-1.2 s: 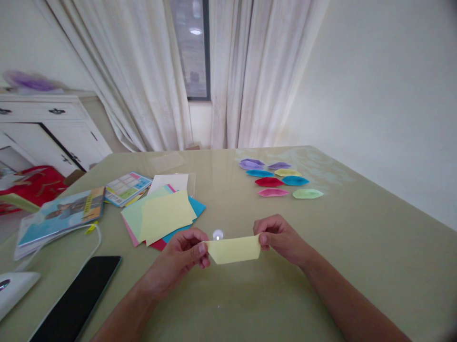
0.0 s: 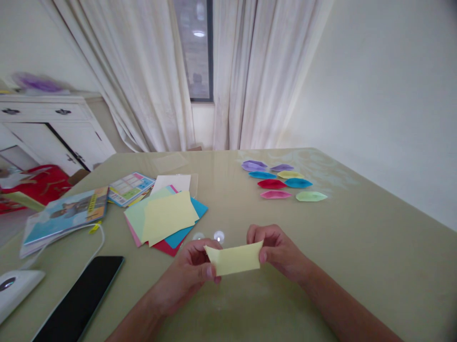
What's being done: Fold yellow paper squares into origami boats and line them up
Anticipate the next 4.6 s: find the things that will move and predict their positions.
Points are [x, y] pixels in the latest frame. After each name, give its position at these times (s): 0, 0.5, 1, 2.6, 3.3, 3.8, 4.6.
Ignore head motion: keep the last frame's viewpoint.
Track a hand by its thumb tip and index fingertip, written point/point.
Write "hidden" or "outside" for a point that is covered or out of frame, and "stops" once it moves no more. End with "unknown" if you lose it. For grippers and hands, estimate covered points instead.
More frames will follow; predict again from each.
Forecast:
yellow origami boat: [236, 259] [238, 267] [223, 241] [332, 177] [326, 180] stops
yellow paper square: [169, 216] [169, 216] [169, 216] [173, 214] [201, 216] [223, 231] [235, 239]
left hand: [215, 267]/[219, 258] [218, 277]/[219, 260] [206, 227]/[213, 219] [206, 237]/[204, 222] [201, 232]/[210, 228] [207, 241]/[221, 239] [213, 235]/[215, 244]
right hand: [259, 260]/[262, 257] [259, 271]/[265, 263] [241, 263]/[237, 251] [336, 175]/[339, 170] [241, 230]/[240, 207] [249, 228]/[242, 229] [248, 233]/[258, 242]

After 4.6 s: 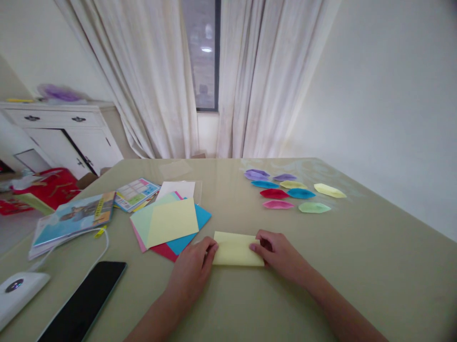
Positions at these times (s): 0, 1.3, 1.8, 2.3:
yellow paper square: [236, 250] [240, 273] stops
left hand: [215, 245]/[216, 254] [214, 295]/[219, 275] unknown
right hand: [250, 244]/[259, 254] [258, 266]/[262, 276] [259, 266]/[265, 278] [258, 267]/[265, 279]

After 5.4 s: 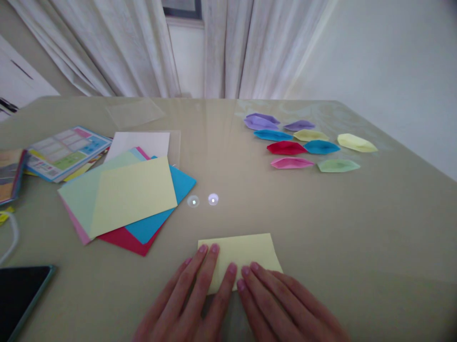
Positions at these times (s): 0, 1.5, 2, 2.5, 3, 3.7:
yellow paper square: [239, 260] [236, 254] [235, 251] [237, 254] [240, 254] [235, 254]
left hand: [202, 302]/[234, 269] [220, 285]/[235, 254] [212, 265]/[212, 236] [214, 265]/[214, 237] [212, 270]/[221, 247] [205, 283]/[228, 245]
right hand: [258, 319]/[238, 297] [245, 260]/[237, 222] [253, 259]/[243, 223] [253, 267]/[245, 227] [253, 269]/[246, 228] [266, 254]/[258, 253]

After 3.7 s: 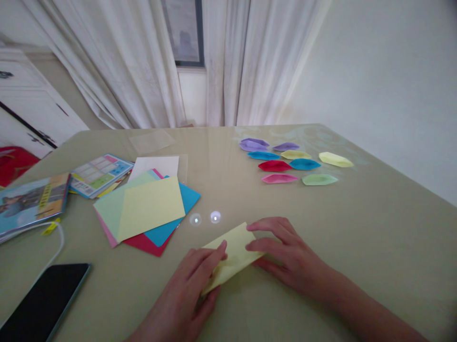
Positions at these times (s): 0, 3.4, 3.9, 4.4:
right hand: [258, 254]/[250, 252] [260, 257]/[266, 263] [265, 258]/[270, 263] [268, 251]/[263, 253]

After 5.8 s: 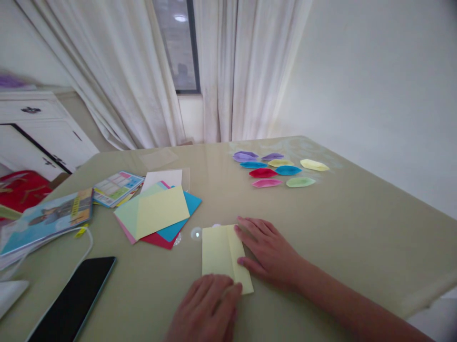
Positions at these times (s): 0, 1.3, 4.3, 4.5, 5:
yellow paper square: [224, 256] [227, 244] [228, 247] stops
left hand: [229, 302]/[238, 281] [220, 267]/[222, 257] unknown
right hand: [240, 258]/[235, 230] [245, 250]/[244, 257] [248, 253]/[241, 247] [248, 250]/[242, 248] [246, 247]/[250, 247]

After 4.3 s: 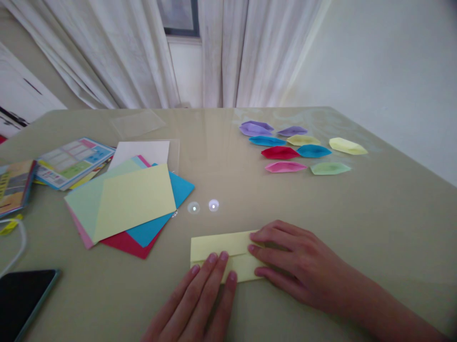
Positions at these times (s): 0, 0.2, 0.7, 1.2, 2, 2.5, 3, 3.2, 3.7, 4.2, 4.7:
right hand: [258, 270]/[248, 258] [258, 265]/[249, 258] [256, 260]/[260, 259] [256, 251]/[255, 254] [257, 251]/[259, 256] [257, 252]/[259, 256] [258, 252]/[258, 257] [260, 251]/[263, 256] [266, 271]/[249, 258] [262, 333]/[253, 273] [265, 329]/[257, 273]

